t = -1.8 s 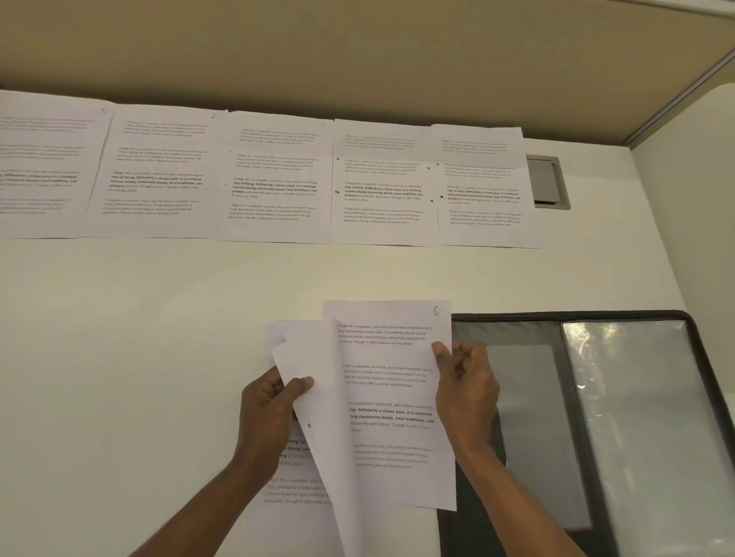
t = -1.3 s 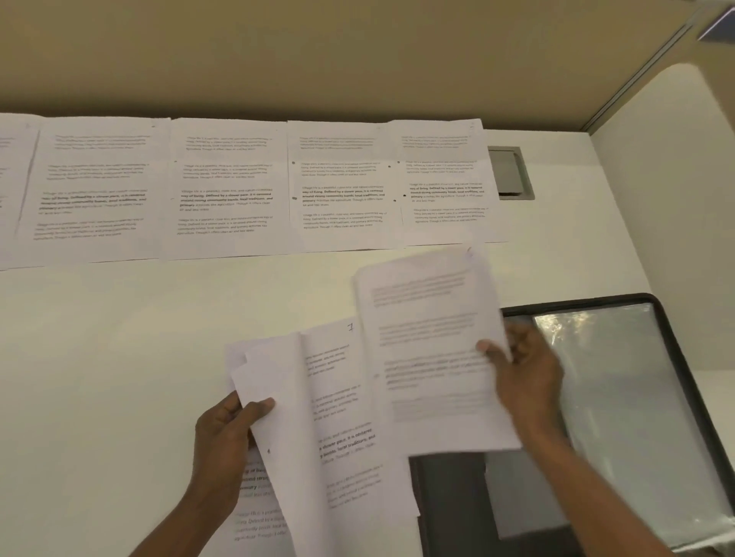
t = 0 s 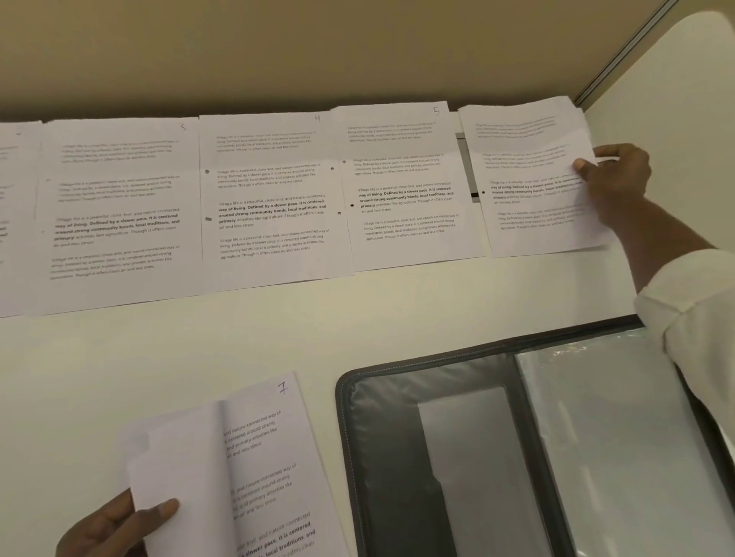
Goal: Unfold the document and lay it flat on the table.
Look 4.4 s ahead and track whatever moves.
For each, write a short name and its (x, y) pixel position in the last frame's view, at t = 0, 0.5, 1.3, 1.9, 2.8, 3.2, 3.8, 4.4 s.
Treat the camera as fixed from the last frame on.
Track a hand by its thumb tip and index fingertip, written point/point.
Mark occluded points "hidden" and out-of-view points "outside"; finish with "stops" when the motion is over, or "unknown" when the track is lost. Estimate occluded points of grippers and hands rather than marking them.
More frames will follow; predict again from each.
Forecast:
printed sheet numbered 7: (276, 477) (276, 477) (276, 477) (280, 553) (269, 509) outside outside outside
printed sheet numbered 9: (184, 482) (187, 493) outside outside outside outside outside outside
left hand: (177, 508)/(173, 477) (180, 506)/(182, 478) (170, 508)/(174, 484) (153, 530)/(152, 517) outside/(116, 523) outside outside outside
right hand: (574, 162)/(590, 157) (565, 156)/(579, 158) (335, 372)/(348, 351) (249, 486)/(297, 430) outside/(226, 551) outside outside outside

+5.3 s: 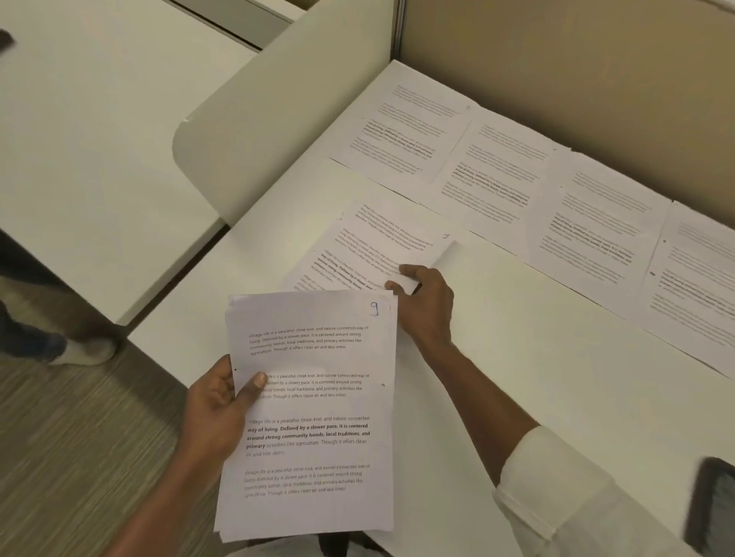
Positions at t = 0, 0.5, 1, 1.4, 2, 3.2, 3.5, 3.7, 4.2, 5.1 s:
printed sheet numbered 7: (362, 253) (320, 237) (317, 232) (321, 237) (321, 237) (321, 237) (317, 239) (309, 235) (296, 229) (287, 226)
printed sheet numbered 9: (310, 416) (290, 397) (304, 390) (322, 386) (328, 378) (310, 402) (307, 417) (301, 419) (296, 419) (303, 424)
left hand: (265, 377)/(264, 357) (246, 359)/(247, 341) (260, 352)/(262, 333) (282, 348)/(283, 331) (283, 353)/(279, 340) (281, 369)/(276, 350) (276, 380)/(271, 360) (273, 384)/(268, 364) stops
right hand: (388, 284)/(401, 269) (356, 271)/(370, 249) (364, 253)/(384, 239) (410, 313)/(397, 317) (381, 325)/(384, 324) (400, 297)/(404, 289) (348, 277)/(348, 242) (329, 275)/(333, 234) (315, 266)/(322, 227) (306, 263)/(314, 223)

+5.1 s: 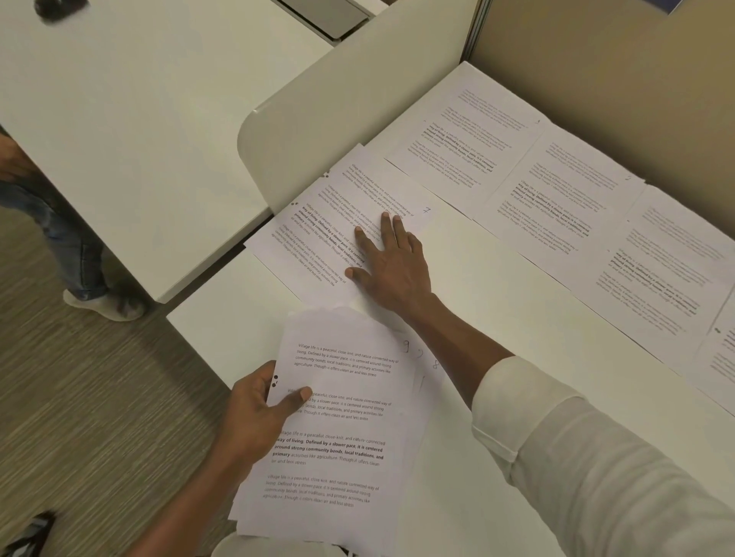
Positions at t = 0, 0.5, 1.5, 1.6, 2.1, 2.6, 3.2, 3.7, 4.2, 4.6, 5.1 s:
printed sheet numbered 8: (431, 379) (432, 342) (445, 311) (445, 311) (437, 293) (431, 291) (442, 289) stops
printed sheet numbered 9: (331, 434) (332, 402) (328, 411) (333, 415) (355, 431) (357, 433) (367, 412) (377, 416) (446, 388) (523, 393) (542, 400)
printed sheet numbered 10: hidden (417, 330) (411, 351) (418, 355) (450, 393) (451, 394) (444, 356) (446, 431) (333, 437) (350, 424) (352, 446)
left hand: (309, 392)/(305, 369) (299, 374)/(294, 350) (296, 376)/(291, 353) (302, 377)/(298, 354) (322, 390)/(322, 364) (326, 391)/(324, 364) (326, 376)/(324, 355) (343, 380)/(329, 357) (340, 359)/(332, 353) (349, 370)/(337, 362) (350, 388)/(339, 380)
right hand: (350, 266)/(363, 226) (420, 254)/(417, 261) (514, 308)/(524, 310) (515, 307)/(541, 305) (432, 342)/(459, 298) (424, 337)/(454, 294) (461, 350)/(440, 350) (422, 382)/(446, 360) (507, 370)/(519, 384) (585, 371)/(622, 377) (497, 409)/(551, 368)

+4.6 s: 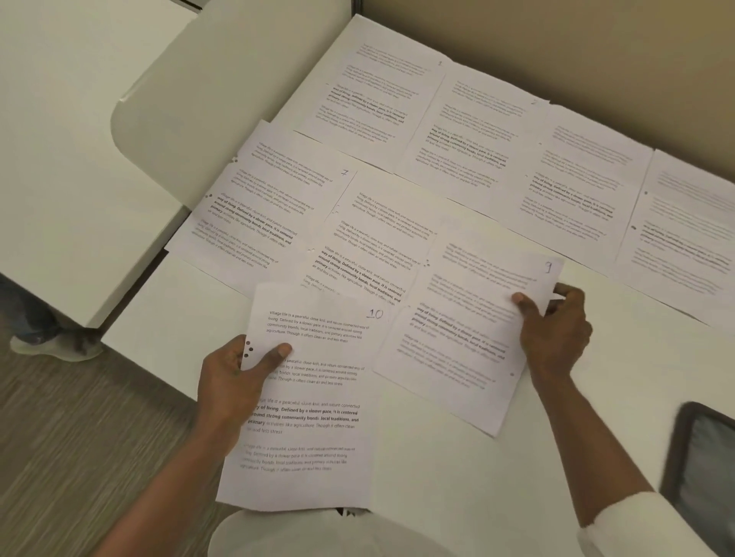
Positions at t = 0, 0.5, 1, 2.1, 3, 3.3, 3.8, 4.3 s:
printed sheet numbered 10: (304, 396) (313, 418) (322, 438) (458, 423) (620, 396) (616, 396) (629, 320) (629, 320)
left hand: (291, 345)/(281, 341) (295, 362)/(285, 357) (298, 380)/(289, 373) (442, 363)/(429, 339) (565, 387)/(573, 330) (571, 393)/(555, 337) stops
right hand: (520, 293)/(553, 290) (444, 347)/(488, 297) (451, 347)/(497, 299) (487, 407)/(486, 384) (638, 401)/(700, 388) (626, 408)/(663, 393) (609, 415)/(657, 392) (609, 414)/(657, 393)

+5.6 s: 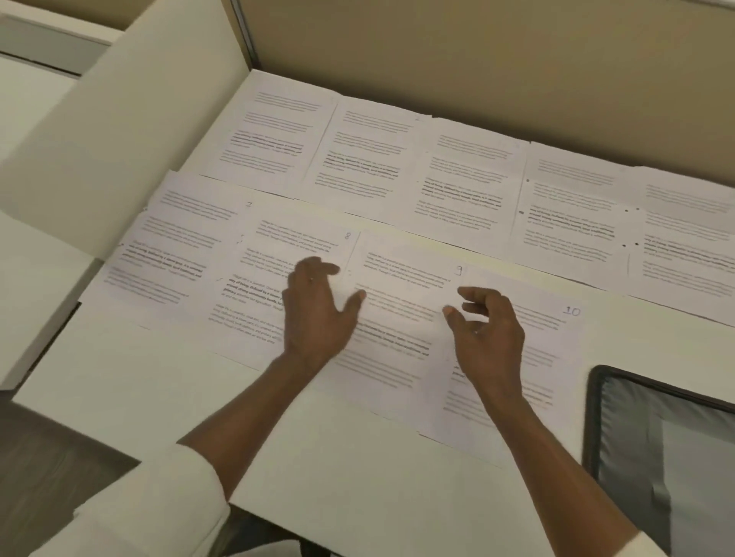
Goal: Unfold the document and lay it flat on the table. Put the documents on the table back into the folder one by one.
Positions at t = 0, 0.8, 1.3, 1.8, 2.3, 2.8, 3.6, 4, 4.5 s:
printed sheet numbered 1: (271, 133) (271, 133) (271, 130) (268, 135) (254, 143) (321, 294) (484, 459) (559, 515) (633, 513)
left hand: (360, 294)/(334, 275) (229, 154)/(207, 163) (236, 138)/(211, 136) (236, 145)/(215, 144) (203, 163)/(207, 157) (274, 262)/(277, 257) (439, 426)/(439, 408) (528, 488)/(525, 461) (593, 457)/(587, 447)
right hand: (448, 308)/(463, 292) (272, 187)/(280, 168) (265, 179)/(280, 155) (271, 166)/(279, 151) (276, 167)/(290, 163) (348, 297)/(363, 285) (539, 473)/(546, 458) (642, 534)/(645, 519) (732, 519)/(730, 509)

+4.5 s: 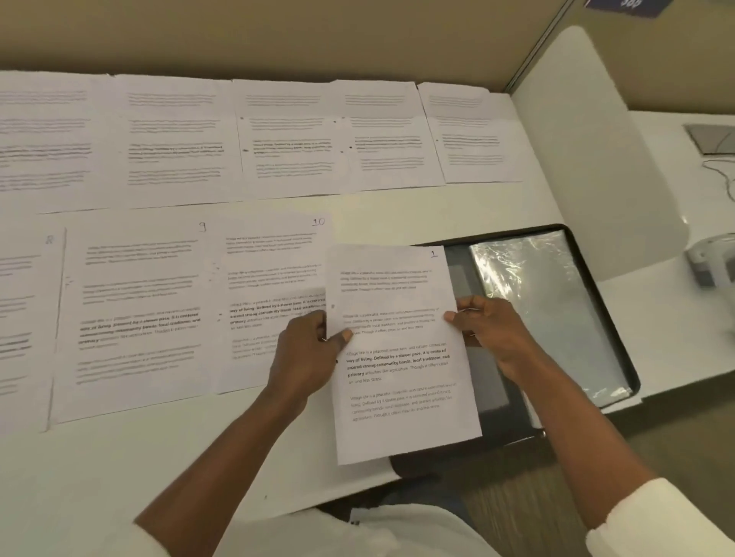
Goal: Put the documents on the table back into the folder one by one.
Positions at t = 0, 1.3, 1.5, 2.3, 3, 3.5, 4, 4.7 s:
printed sheet numbered 1: (400, 350) (551, 298) (558, 284) (540, 194) (533, 172) (537, 160) (539, 149) (554, 148)
left hand: (348, 327)/(345, 322) (499, 331)/(496, 340) (508, 333)/(503, 339) (583, 285)/(524, 280) (581, 275)/(534, 267) (569, 273)/(564, 280) (564, 264)/(558, 271) (573, 267)/(577, 276)
right hand: (444, 316)/(446, 310) (537, 249)/(538, 241) (554, 235)/(553, 227) (549, 150)/(555, 141) (547, 132)/(539, 124) (559, 121)/(539, 116) (557, 106)/(548, 99) (574, 105)/(555, 100)

